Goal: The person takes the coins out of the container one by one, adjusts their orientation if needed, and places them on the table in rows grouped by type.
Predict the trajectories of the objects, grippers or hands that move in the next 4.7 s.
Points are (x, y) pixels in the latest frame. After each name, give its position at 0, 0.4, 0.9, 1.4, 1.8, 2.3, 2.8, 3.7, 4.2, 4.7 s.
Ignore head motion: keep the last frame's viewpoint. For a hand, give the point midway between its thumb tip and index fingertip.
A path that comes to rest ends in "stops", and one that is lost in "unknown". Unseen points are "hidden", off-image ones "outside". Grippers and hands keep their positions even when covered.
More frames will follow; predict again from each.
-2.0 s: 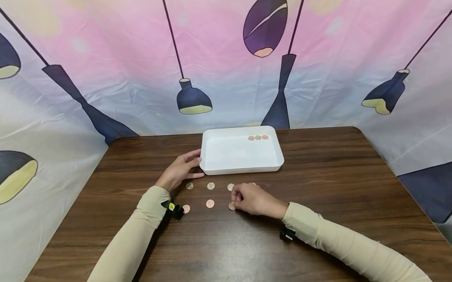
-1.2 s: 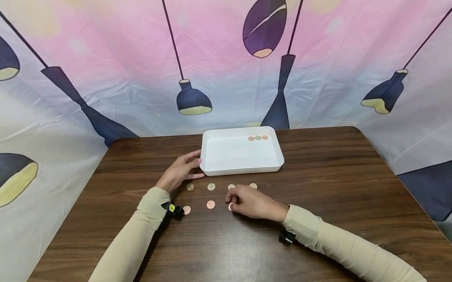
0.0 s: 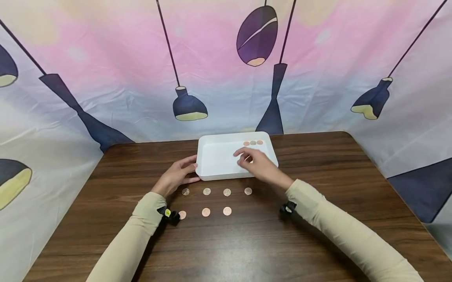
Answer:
copper coin: (246, 143) (246, 143) (245, 144) (239, 151) stops
right hand: (230, 160) (239, 147) (240, 148) (237, 152) (238, 151) (232, 153) stops

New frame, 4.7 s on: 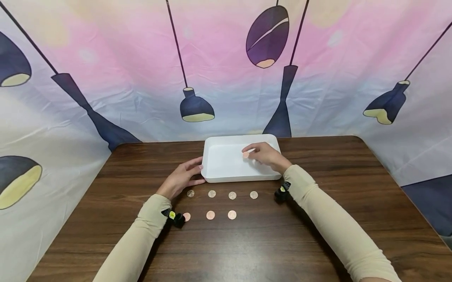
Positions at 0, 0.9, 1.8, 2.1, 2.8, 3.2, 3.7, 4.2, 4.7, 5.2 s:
copper coin: (246, 155) (259, 208) (258, 213) stops
silver coin: (260, 145) (260, 145) (260, 145) (260, 145) (260, 145) (256, 147) (252, 149) (240, 156) stops
right hand: (239, 154) (255, 207) (252, 214) (252, 209) (250, 150) (249, 148) (244, 153) (234, 160) (238, 156) (233, 158)

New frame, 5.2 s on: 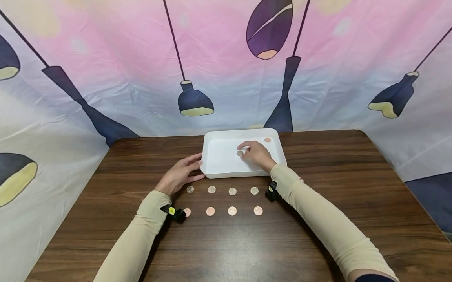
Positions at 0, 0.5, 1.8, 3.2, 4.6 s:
silver coin: (239, 154) (242, 153) (255, 158) (272, 188) (275, 190)
right hand: (233, 153) (236, 154) (250, 161) (267, 190) (270, 165)

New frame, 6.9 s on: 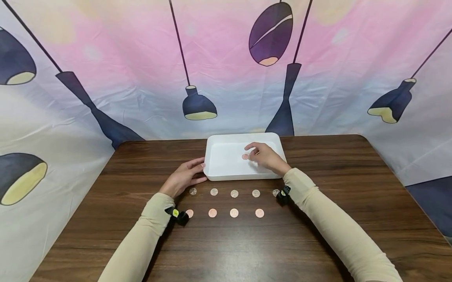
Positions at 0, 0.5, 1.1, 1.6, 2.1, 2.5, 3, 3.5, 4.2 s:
copper coin: (245, 157) (246, 157) (245, 157) (249, 160) (250, 162) (251, 162) (252, 161) (261, 171) (281, 208)
right hand: (239, 154) (241, 157) (240, 159) (242, 162) (241, 162) (243, 162) (247, 161) (256, 171) (276, 209)

